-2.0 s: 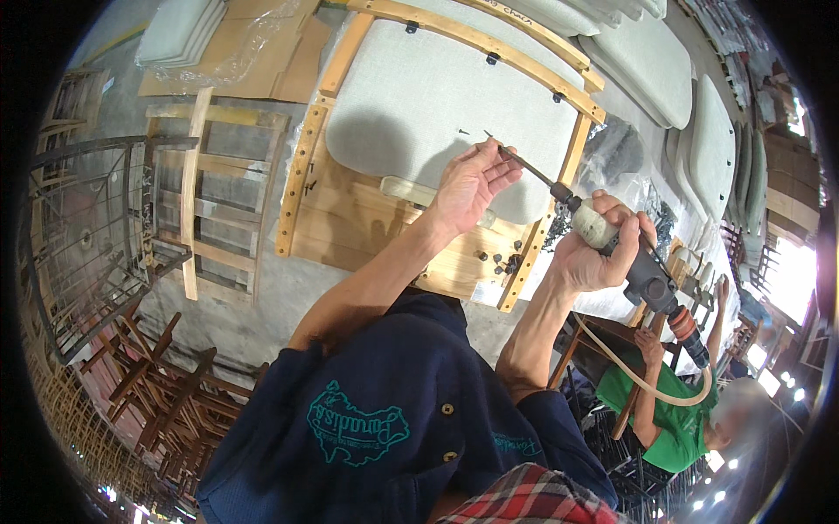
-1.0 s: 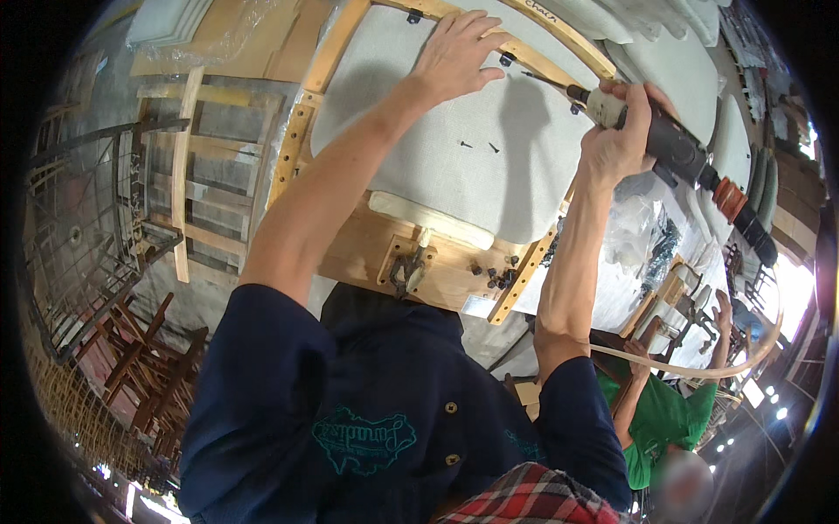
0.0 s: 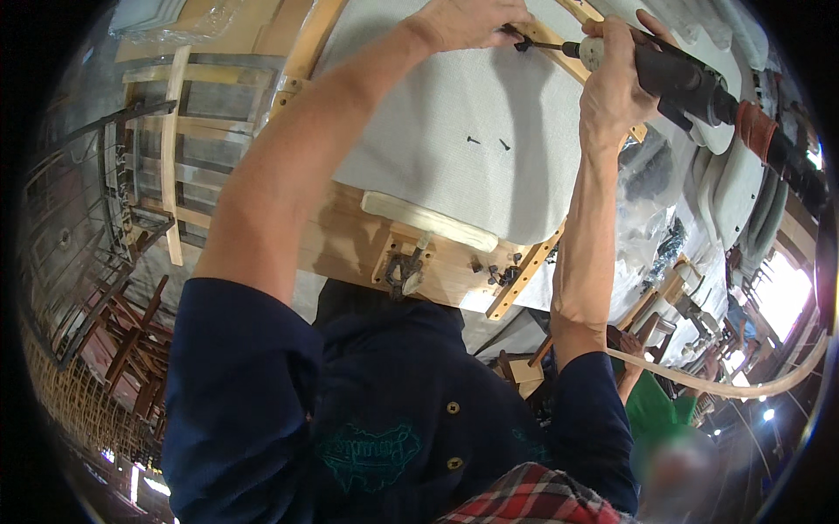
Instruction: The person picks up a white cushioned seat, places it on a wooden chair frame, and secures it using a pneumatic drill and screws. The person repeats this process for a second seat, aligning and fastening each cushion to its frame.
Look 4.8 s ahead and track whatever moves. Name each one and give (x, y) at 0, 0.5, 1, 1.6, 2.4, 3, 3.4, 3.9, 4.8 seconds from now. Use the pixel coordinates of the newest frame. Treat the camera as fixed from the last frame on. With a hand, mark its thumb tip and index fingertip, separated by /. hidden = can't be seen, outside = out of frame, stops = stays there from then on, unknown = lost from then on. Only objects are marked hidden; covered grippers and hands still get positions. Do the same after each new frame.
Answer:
pneumatic drill with air hose: (678, 81) (698, 104) (688, 97) (686, 94) (687, 94) (685, 93) (677, 82) (668, 71) (664, 68)
left hand: (505, 37)/(528, 23) (514, 42)/(533, 27) stops
right hand: (606, 30)/(606, 22) (656, 50)/(661, 44) (624, 53)/(631, 30) (622, 59)/(625, 26) (624, 41)/(630, 37) (614, 44)/(624, 32) (612, 50)/(595, 26) (599, 43)/(582, 31) (600, 37)/(589, 23)

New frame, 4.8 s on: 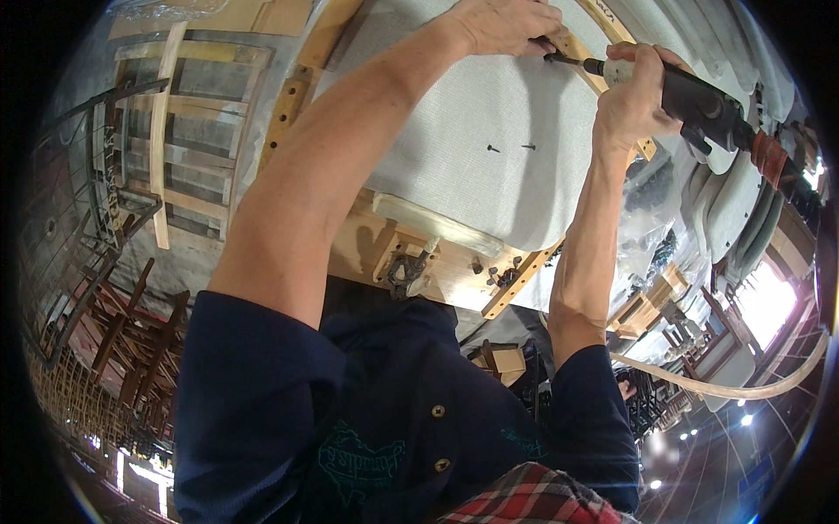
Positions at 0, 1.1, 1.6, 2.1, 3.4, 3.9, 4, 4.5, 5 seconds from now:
pneumatic drill with air hose: (690, 101) (688, 270) (671, 324) (667, 314) (679, 286) (686, 241) (685, 239) (690, 214) (698, 230)
small black screw: (528, 147) (528, 147) (570, 153) (585, 174) (634, 144) (630, 127) (627, 125) (632, 124) (634, 133)
left hand: (541, 49)/(546, 32) (535, 118)/(541, 94) (561, 158)/(559, 148) (575, 171)/(577, 169) (612, 144)/(609, 104) (603, 120)/(619, 95) (602, 118)/(617, 94) (594, 108)/(613, 92) (594, 109)/(610, 91)
right hand: (631, 59)/(624, 44) (669, 194)/(694, 195) (673, 285)/(692, 274) (674, 287)/(684, 273) (687, 248)/(699, 244) (678, 189)/(693, 193) (677, 187)/(692, 189) (674, 155)/(695, 161) (690, 176)/(706, 179)

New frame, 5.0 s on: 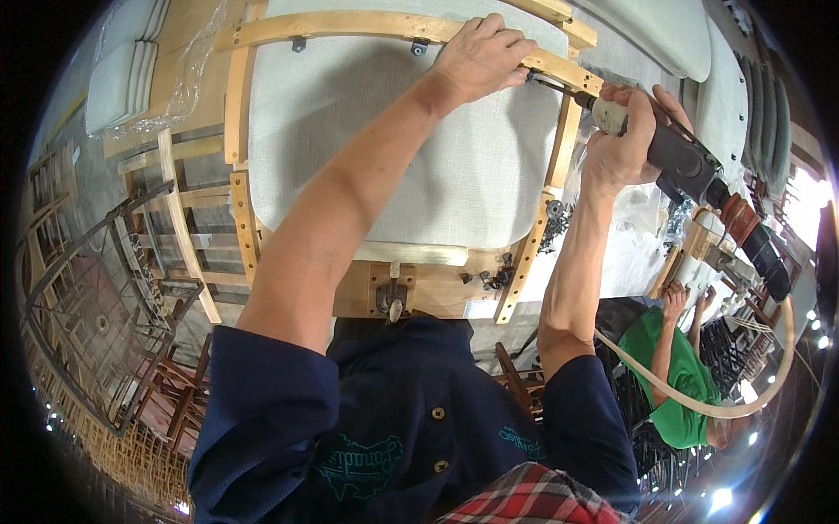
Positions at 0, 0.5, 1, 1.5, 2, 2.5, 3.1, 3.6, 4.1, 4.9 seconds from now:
pneumatic drill with air hose: (674, 155) (670, 143) (670, 150) (661, 103) (653, 96) (651, 92) (652, 93) (647, 88) (654, 220) (630, 300)
small black screw: (532, 79) (531, 79) (530, 78) (530, 77) (526, 76) (526, 76) (527, 77) (528, 78) (517, 89) (517, 89)
left hand: (523, 73)/(528, 46) (522, 74)/(527, 48) (521, 72)/(528, 47) (524, 78)/(528, 49) (524, 77)/(526, 50) (524, 77)/(528, 49) (524, 77)/(527, 50) (519, 76)/(531, 46) (409, 152)/(407, 134) (411, 139)/(423, 134)
right hand: (633, 93)/(657, 86) (626, 89)/(642, 79) (622, 93)/(641, 84) (601, 56)/(624, 43) (586, 57)/(587, 63) (589, 51)/(602, 50) (593, 49)/(598, 55) (589, 48)/(610, 39) (615, 152)/(647, 140) (605, 240)/(640, 213)

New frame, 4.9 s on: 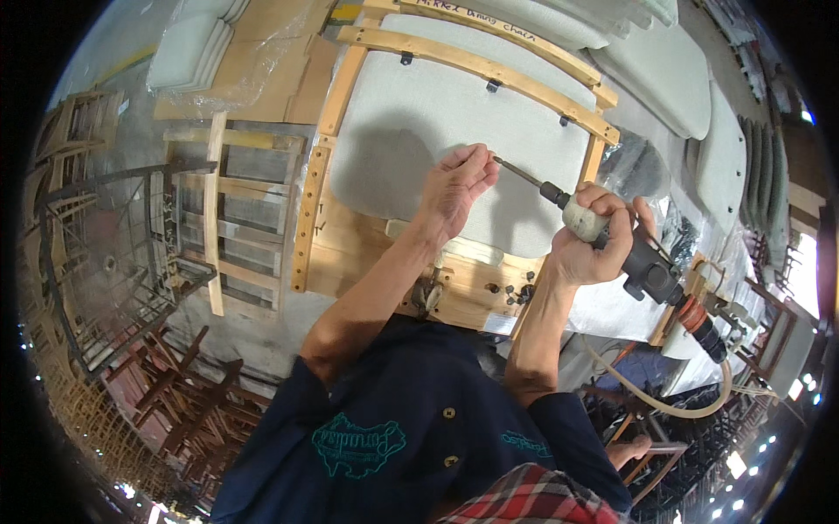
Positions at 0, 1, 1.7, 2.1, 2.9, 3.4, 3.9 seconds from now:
pneumatic drill with air hose: (641, 262) (561, 122) (519, 56) (503, 53) (480, 19) (504, 21) (491, 25)
small black screw: (494, 157) (406, 73) (385, 49) (385, 50) (391, 54) stops
left hand: (482, 148)/(489, 148) (409, 79)/(394, 49) (420, 68)/(414, 41) (422, 68)/(416, 42) (419, 60)/(422, 40) stops
right hand: (620, 216)/(642, 198) (507, 72)/(534, 49) (462, 29)/(484, 10) (449, 28)/(472, 10) (425, 14)/outside (450, 17)/(446, 17) (439, 22)/(430, 23)

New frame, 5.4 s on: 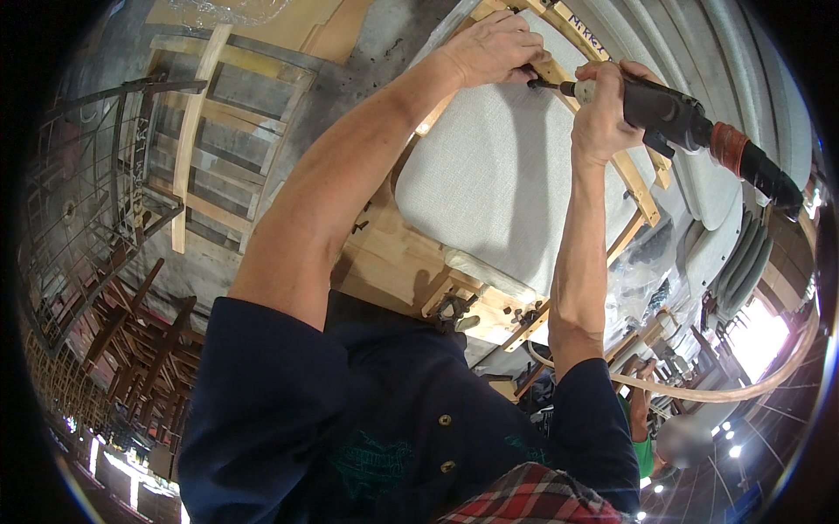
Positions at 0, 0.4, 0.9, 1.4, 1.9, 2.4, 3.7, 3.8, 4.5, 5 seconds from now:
pneumatic drill with air hose: (652, 109) (647, 106) (641, 98) (642, 98) (675, 196) (687, 251) (682, 234) (680, 233) (678, 200) (678, 199)
left hand: (526, 74)/(539, 56) (527, 73)/(539, 56) (525, 73)/(541, 57) (523, 71)/(539, 55) (577, 125)/(567, 97) (659, 297)/(652, 282) (675, 263)/(648, 253) (675, 262)/(648, 252) (671, 237)/(650, 233) (670, 233)/(648, 232)
right hand: (593, 64)/(617, 61) (589, 64)/(607, 63) (581, 58)/(610, 52) (583, 58)/(592, 53) (648, 138)/(676, 131) (681, 258)/(679, 214) (687, 258)/(686, 197) (687, 258)/(685, 197) (675, 186)/(670, 154) (685, 222)/(671, 165)

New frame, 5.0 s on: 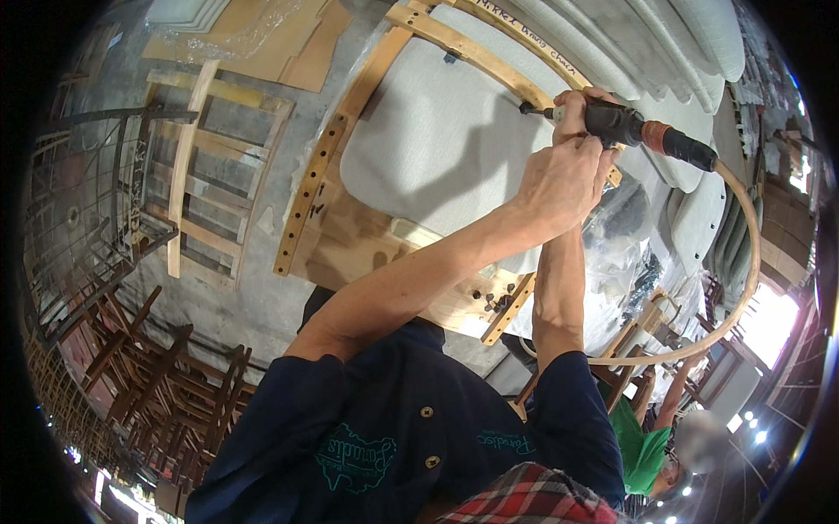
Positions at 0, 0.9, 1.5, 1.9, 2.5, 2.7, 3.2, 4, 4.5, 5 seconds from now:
pneumatic drill with air hose: (607, 122) (610, 151) (645, 177) (647, 200) (636, 211) (639, 207) (624, 179) (631, 178) (615, 173) (624, 146)
left hand: (608, 158)/(588, 167) (523, 104)/(526, 98) (540, 93)/(542, 89) (648, 227)/(614, 234) (641, 255)/(622, 262) (609, 245)/(594, 233) (524, 100)/(532, 85) (520, 107)/(529, 95) stops
right hand: (618, 138)/(593, 96) (579, 112)/(601, 104) (621, 131)/(635, 125) (620, 150)/(645, 152) (615, 162)/(640, 157) (614, 150)/(637, 146) (596, 132)/(609, 127) (603, 131)/(623, 125) (586, 127)/(603, 119) (584, 114)/(602, 99)

